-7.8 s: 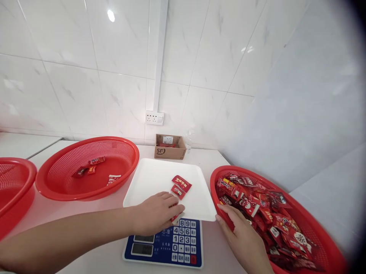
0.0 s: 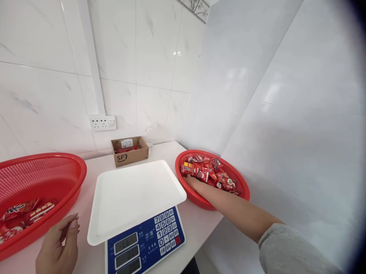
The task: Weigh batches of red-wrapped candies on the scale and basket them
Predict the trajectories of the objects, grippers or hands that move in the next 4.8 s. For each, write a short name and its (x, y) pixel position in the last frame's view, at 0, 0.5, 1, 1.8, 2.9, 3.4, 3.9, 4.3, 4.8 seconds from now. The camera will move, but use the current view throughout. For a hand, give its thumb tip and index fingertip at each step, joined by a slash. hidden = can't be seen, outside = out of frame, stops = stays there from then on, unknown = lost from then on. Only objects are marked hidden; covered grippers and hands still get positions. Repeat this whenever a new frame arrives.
small red and white candy: hidden hidden hidden hidden hidden hidden (185, 166) (149, 183) (143, 176)

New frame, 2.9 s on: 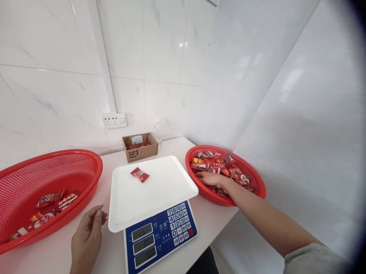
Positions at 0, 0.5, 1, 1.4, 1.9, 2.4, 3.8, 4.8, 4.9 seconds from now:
small red and white candy: hidden hidden (196, 161) (160, 178) (155, 171) (149, 170) stops
right hand: (196, 182)/(191, 179) (193, 174)/(195, 175) (198, 160)/(200, 163) (164, 170)/(161, 170) (154, 171)/(153, 175) (148, 173)/(149, 172) (200, 171)/(195, 165) (197, 182)/(199, 182) (197, 182)/(200, 184)

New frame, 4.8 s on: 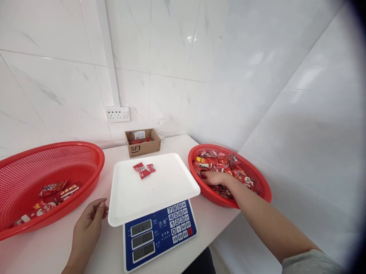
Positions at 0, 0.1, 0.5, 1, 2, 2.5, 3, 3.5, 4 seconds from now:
red candy packet with gold characters and circles: hidden hidden hidden (214, 172) (164, 174) (163, 173) (166, 170) stops
right hand: (199, 181)/(200, 181) (199, 181)/(202, 183) (204, 187)/(202, 188) (214, 172)/(210, 173) (167, 176)/(160, 175) (168, 175)/(158, 176) (185, 163)/(177, 161) (200, 180)/(200, 185) (203, 177)/(203, 176)

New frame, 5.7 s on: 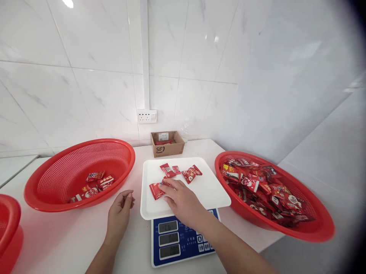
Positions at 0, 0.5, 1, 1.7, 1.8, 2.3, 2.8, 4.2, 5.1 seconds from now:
red candy packet with gold characters and circles: (192, 174) (192, 174) (192, 174) (192, 174) (192, 174) (192, 174) (192, 174) (192, 184) (189, 183)
red candy packet with white edge stripes: (157, 190) (164, 187) (164, 183) (168, 186) (168, 186) (165, 180) (166, 179) (194, 191) (147, 229)
left hand: (132, 193)/(133, 192) (165, 196)/(168, 185) (167, 182)/(166, 175) (168, 191)/(172, 190) (168, 191)/(171, 190) (164, 184)/(168, 183) (170, 187)/(170, 183) (190, 187)/(203, 187) (148, 220)/(142, 201)
right hand: (168, 195)/(159, 186) (237, 192)/(231, 184) (239, 196)/(233, 188) (239, 197)/(233, 188) (239, 197)/(233, 188) (239, 196)/(233, 188) (238, 196)/(231, 187) (238, 197)/(230, 188) (230, 192)/(222, 187)

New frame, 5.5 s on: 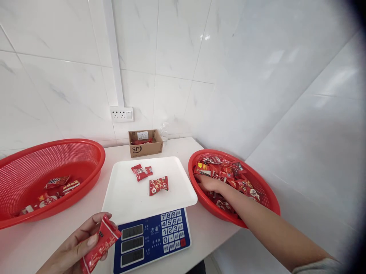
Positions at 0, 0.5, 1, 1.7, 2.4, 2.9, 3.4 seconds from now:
red candy packet with gold characters and circles: (158, 185) (158, 185) (158, 185) (158, 185) (139, 198) (142, 195) (145, 198)
red candy packet with white edge stripes: (101, 244) (101, 246) (100, 254) (84, 265) (86, 264) (83, 266) (92, 262)
dark red candy packet: hidden (201, 176) (175, 173) (157, 176) (159, 183) (159, 183) (154, 181)
left hand: (98, 234)/(102, 212) (98, 235)/(104, 214) (96, 241)/(104, 224) (85, 246)/(96, 229) (87, 246)/(97, 230) (86, 248)/(95, 232) (91, 245)/(100, 229)
right hand: (195, 187)/(190, 181) (195, 178)/(192, 173) (180, 174)/(174, 169) (165, 168)/(160, 164) (146, 193)/(132, 197) (149, 190)/(136, 190) (164, 182)/(157, 180)

